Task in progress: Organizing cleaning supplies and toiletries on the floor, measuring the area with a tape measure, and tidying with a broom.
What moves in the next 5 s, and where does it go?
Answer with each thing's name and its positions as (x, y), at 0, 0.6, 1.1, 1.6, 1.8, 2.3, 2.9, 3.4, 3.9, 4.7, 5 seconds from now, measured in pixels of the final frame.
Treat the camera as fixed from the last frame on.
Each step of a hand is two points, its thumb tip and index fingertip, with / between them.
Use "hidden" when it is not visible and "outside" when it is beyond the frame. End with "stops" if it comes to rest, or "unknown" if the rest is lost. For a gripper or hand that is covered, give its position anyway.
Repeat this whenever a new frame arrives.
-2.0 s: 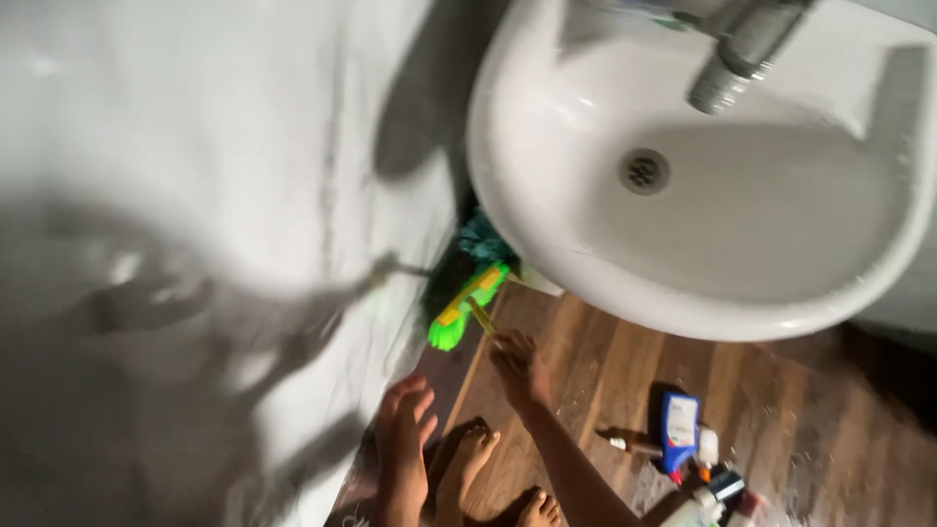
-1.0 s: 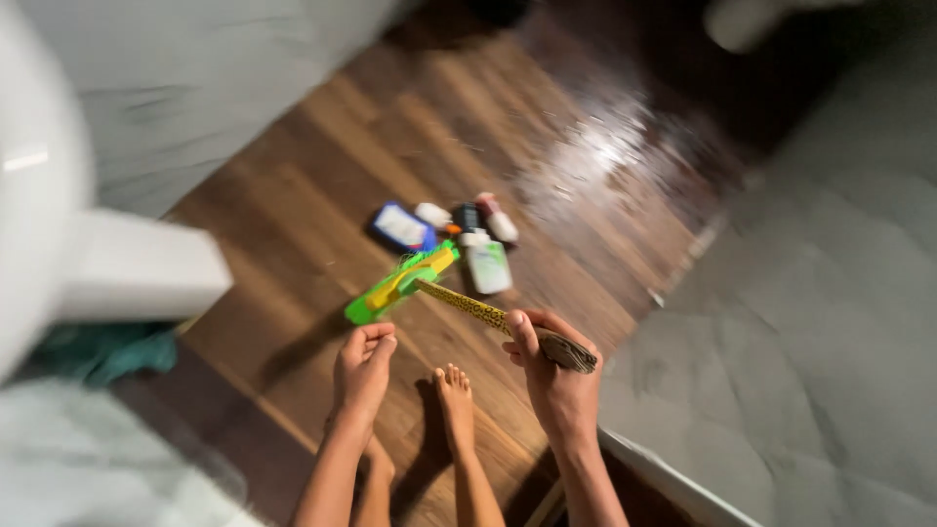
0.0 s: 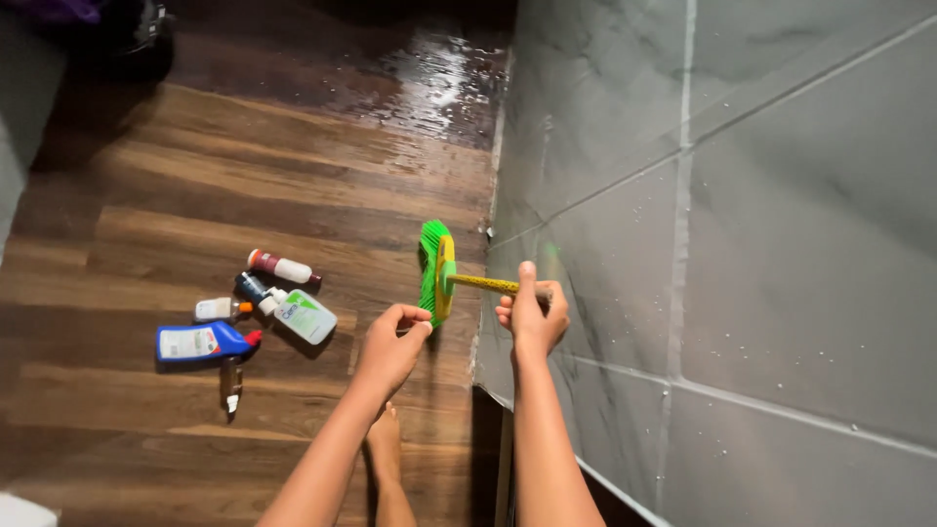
green broom with yellow patterned handle: (451, 277) (461, 259) (466, 262) (479, 264) stops
left hand: (425, 325)/(425, 318) (387, 304)/(388, 301) (378, 299)/(379, 297) (391, 285)/(393, 283) (382, 281)/(378, 268) (199, 359)/(214, 343) outside outside outside outside outside
right hand: (527, 264)/(521, 291) (558, 246)/(556, 257) (585, 246)/(568, 257) (601, 231)/(571, 240) (542, 212)/(513, 217) (258, 292)/(225, 306) outside outside outside outside outside

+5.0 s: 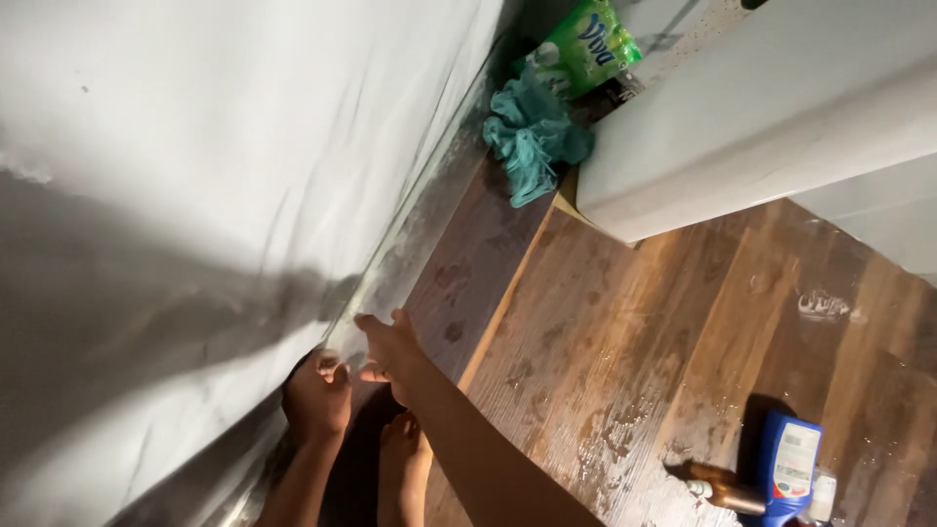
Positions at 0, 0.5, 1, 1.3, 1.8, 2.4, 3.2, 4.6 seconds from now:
long clear glass shelf: (417, 227) (454, 243) (497, 237) (527, 278) outside outside outside outside
left hand: (344, 366)/(336, 360) (385, 402)/(383, 387) (492, 443)/(450, 406) (506, 456)/(464, 428) outside/(414, 489) outside outside outside
right hand: (362, 315)/(397, 312) (386, 327)/(450, 305) (486, 327)/(495, 288) (542, 389)/(538, 349) outside outside outside outside

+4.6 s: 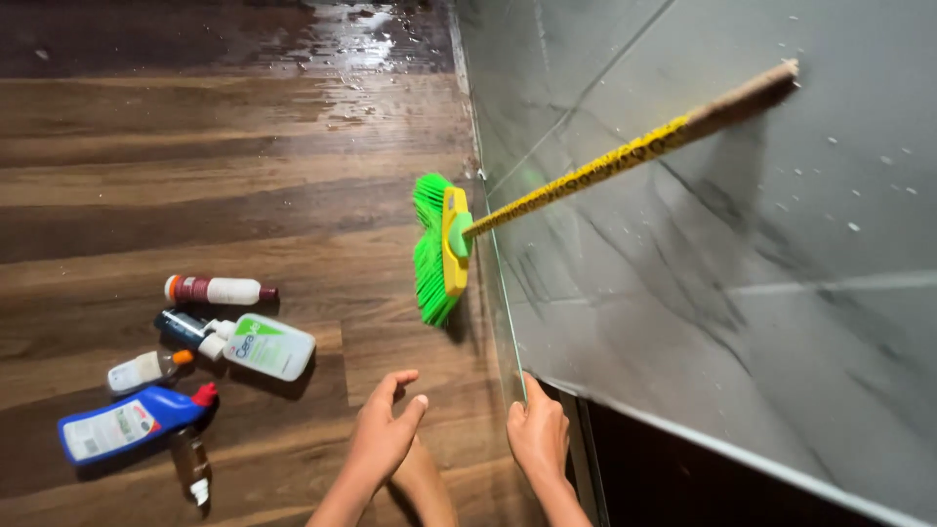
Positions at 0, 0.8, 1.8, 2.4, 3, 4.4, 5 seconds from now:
long clear glass shelf: (498, 300) (483, 267) (477, 262) (468, 266) (462, 270) (467, 305) (462, 299)
left hand: (422, 399)/(411, 373) (418, 386)/(411, 367) (415, 380)/(411, 367) (414, 378)/(410, 367) (418, 372)/(414, 363) (431, 393)/(426, 381) (431, 386)/(427, 376)
right hand: (520, 406)/(522, 370) (490, 359)/(500, 338) (492, 355)/(494, 338) (487, 353)/(489, 347) (490, 364)/(495, 359) (497, 399)/(507, 413) (482, 393)/(490, 395)

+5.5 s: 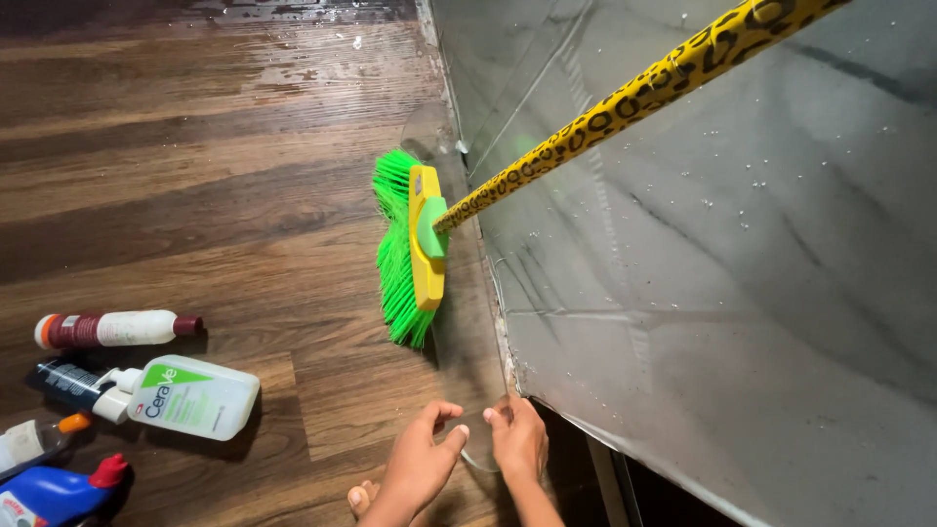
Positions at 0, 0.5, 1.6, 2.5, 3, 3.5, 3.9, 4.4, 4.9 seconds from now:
long clear glass shelf: (463, 300) (442, 283) (457, 270) (460, 274) (523, 330) (523, 330) (523, 330) hidden hidden
left hand: (463, 430)/(455, 412) (501, 377)/(460, 327) (496, 345)/(458, 296) (490, 370)/(457, 312) (373, 446)/(375, 424) outside outside unknown
right hand: (486, 413)/(498, 412) (498, 424)/(498, 413) (504, 428)/(508, 421) (503, 421)/(524, 418) (499, 433)/(470, 427) outside outside unknown

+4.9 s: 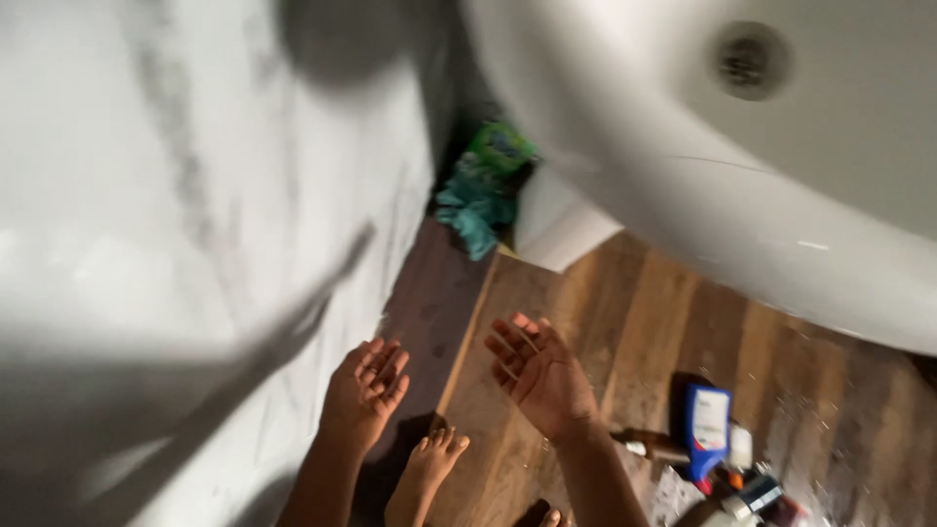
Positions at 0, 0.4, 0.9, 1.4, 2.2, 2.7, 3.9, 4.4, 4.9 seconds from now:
teal mesh bath sponge: (474, 212) (474, 212) (474, 212) (474, 212) (472, 185) (472, 204) (461, 226) (467, 228) (470, 224)
green Viva detergent packet: (495, 152) (495, 152) (495, 152) (495, 152) (495, 152) (495, 152) (468, 142) (471, 149) (517, 117)
left hand: (366, 348)/(383, 343) (351, 350)/(369, 342) (382, 247)/(403, 244) (435, 209)/(441, 211) (441, 156)/(432, 144) (454, 157)/(449, 137) (440, 186)/(430, 188) (445, 202)/(434, 199) (448, 206)/(441, 196)
right hand: (545, 320)/(514, 325) (510, 273)/(486, 279) (482, 226)/(470, 235) (471, 188)/(470, 194) (458, 183)/(469, 160) (501, 148)/(502, 147) (496, 141)/(496, 146) (497, 139)/(500, 139) (536, 121)/(540, 124)

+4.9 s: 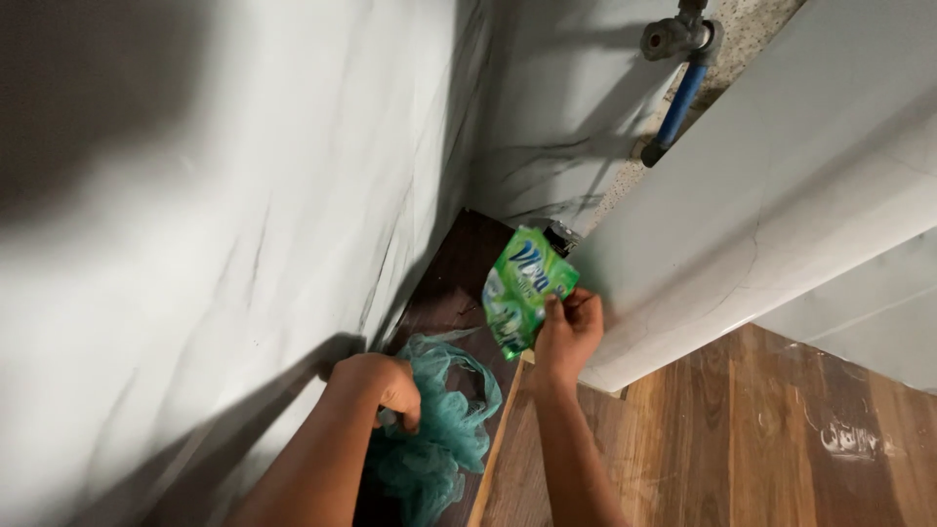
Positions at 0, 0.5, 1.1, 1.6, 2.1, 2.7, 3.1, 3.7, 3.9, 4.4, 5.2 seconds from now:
teal mesh bath sponge: (432, 425) (415, 422) (384, 432) outside outside outside hidden hidden hidden hidden hidden
green Viva detergent packet: (526, 288) (478, 293) (641, 351) outside hidden hidden hidden hidden hidden hidden hidden
left hand: (409, 434)/(394, 405) (413, 427)/(408, 415) (381, 449)/(371, 472) outside outside outside outside outside outside unknown
right hand: (552, 294)/(558, 298) (504, 312)/(519, 304) (635, 413)/(663, 417) outside unknown

